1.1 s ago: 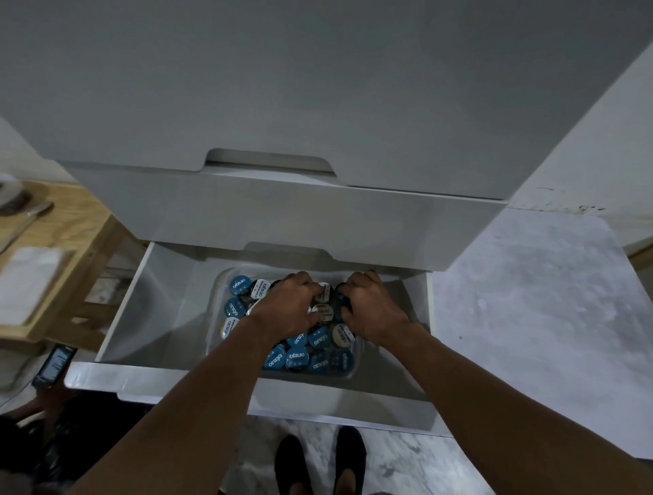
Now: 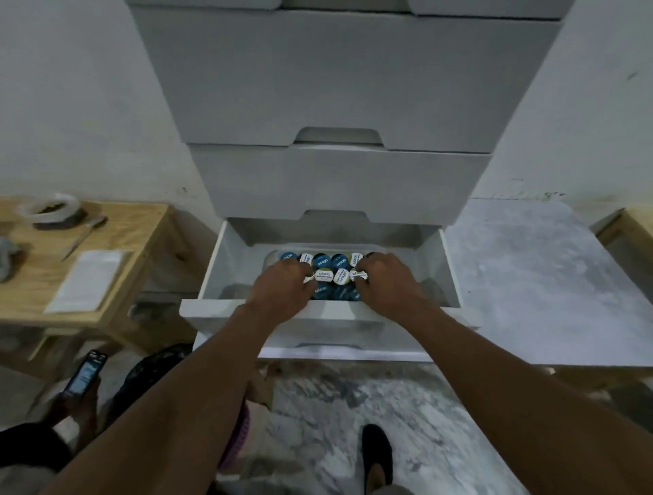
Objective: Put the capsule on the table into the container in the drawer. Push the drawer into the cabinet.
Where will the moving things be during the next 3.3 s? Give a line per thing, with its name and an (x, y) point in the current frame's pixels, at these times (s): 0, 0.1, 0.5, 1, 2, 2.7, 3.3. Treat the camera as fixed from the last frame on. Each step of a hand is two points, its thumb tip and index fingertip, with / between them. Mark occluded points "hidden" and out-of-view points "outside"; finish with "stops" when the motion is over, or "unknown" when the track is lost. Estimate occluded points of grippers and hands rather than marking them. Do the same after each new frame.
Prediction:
white drawer: (329, 322) (329, 322) (325, 323) (326, 323) (330, 253) (328, 242) (329, 240)
left hand: (314, 276)/(311, 274) (306, 283)/(299, 284) (276, 324)/(275, 309) (267, 322)/(265, 310) (285, 245)/(277, 217) (287, 231)/(260, 188) (290, 226)/(260, 186)
right hand: (360, 274)/(360, 269) (354, 282)/(355, 278) (367, 323)/(376, 313) (370, 321)/(373, 309) (362, 242)/(375, 212) (350, 235)/(381, 193) (357, 232)/(381, 192)

